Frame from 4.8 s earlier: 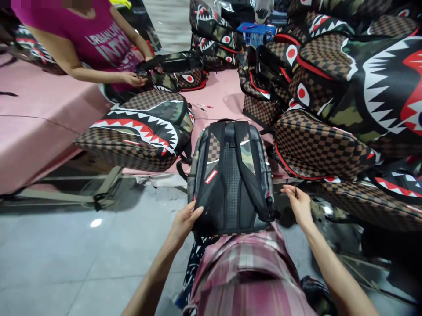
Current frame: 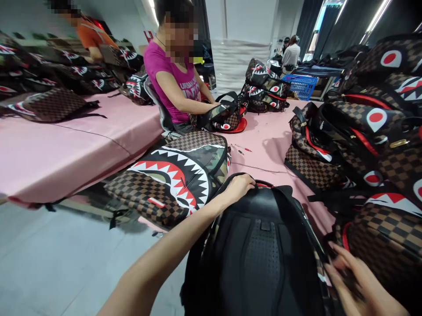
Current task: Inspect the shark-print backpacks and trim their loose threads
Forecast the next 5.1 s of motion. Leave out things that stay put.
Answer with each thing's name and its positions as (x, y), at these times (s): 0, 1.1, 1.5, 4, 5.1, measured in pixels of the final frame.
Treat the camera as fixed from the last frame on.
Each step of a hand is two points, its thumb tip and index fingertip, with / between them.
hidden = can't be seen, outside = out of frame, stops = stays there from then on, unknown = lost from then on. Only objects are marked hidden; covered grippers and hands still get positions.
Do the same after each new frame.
checkered shark-print backpack: (257, 250) (257, 244) (256, 244) outside outside
left hand: (253, 187)/(256, 187) (251, 188)/(253, 190) (251, 187)/(253, 189) (260, 240)/(257, 248) (260, 259)/(259, 259)

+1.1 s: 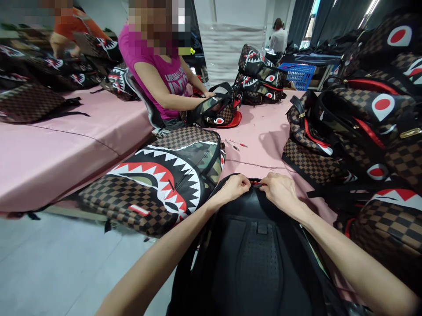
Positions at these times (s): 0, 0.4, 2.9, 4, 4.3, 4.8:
checkered shark-print backpack: (254, 250) (253, 250) outside outside outside outside
left hand: (246, 188)/(249, 190) (246, 188)/(249, 189) (257, 244)/(255, 253) (258, 266)/(256, 265) (255, 267)/(250, 273) (249, 261)/(251, 271)
right hand: (262, 187)/(263, 187) (261, 187)/(262, 186) (293, 299)/(292, 305) (291, 301)/(288, 304) (288, 294)/(285, 294) (272, 260)/(270, 256)

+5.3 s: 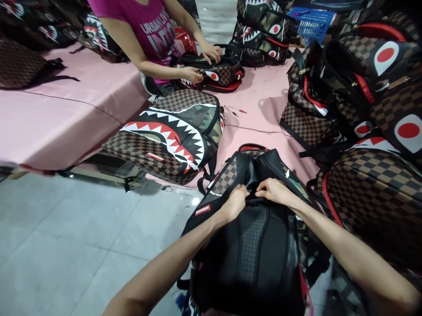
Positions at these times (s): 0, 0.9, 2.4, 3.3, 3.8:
left hand: (245, 194)/(246, 199) (244, 188)/(242, 199) (257, 188)/(257, 192) (252, 184)/(252, 189) (249, 190)/(251, 193)
right hand: (257, 194)/(256, 195) (258, 184)/(257, 184) (279, 214)/(268, 209) (277, 190)/(276, 178) (265, 186)/(265, 185)

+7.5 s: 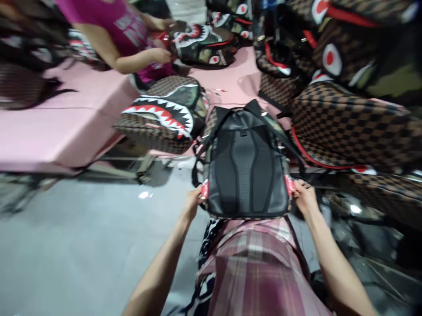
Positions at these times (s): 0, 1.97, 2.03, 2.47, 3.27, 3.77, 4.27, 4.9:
checkered shark-print backpack: (244, 162) (247, 172) (249, 171) (246, 169) (244, 170) (243, 171) (242, 169) (240, 166)
left hand: (203, 185)/(206, 194) (218, 187)/(217, 179) (220, 180)/(219, 173) (222, 184)/(225, 187) (206, 172)/(211, 165) (204, 160)/(208, 161) (208, 165)/(212, 167) (190, 165)/(191, 166)
right hand: (293, 183)/(300, 191) (292, 191)/(296, 189) (292, 190)/(295, 189) (289, 190)/(293, 190) (286, 194)/(291, 194) (286, 195)/(289, 194) (286, 195)/(289, 195) (290, 176)/(292, 170)

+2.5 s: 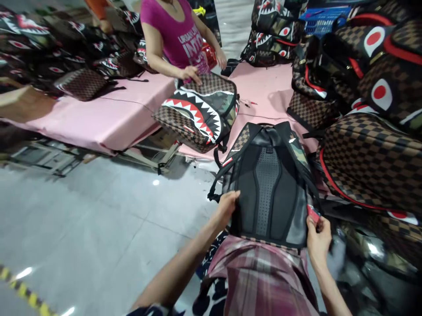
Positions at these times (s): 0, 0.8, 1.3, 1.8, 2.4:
left hand: (242, 197)/(244, 200) (228, 180)/(233, 174) (227, 168)/(229, 169) (230, 174)/(232, 176) (216, 171)/(215, 172)
right hand: (309, 218)/(313, 218) (306, 221)/(310, 222) (305, 223)/(308, 221) (306, 223)/(308, 222) (314, 204)/(315, 197)

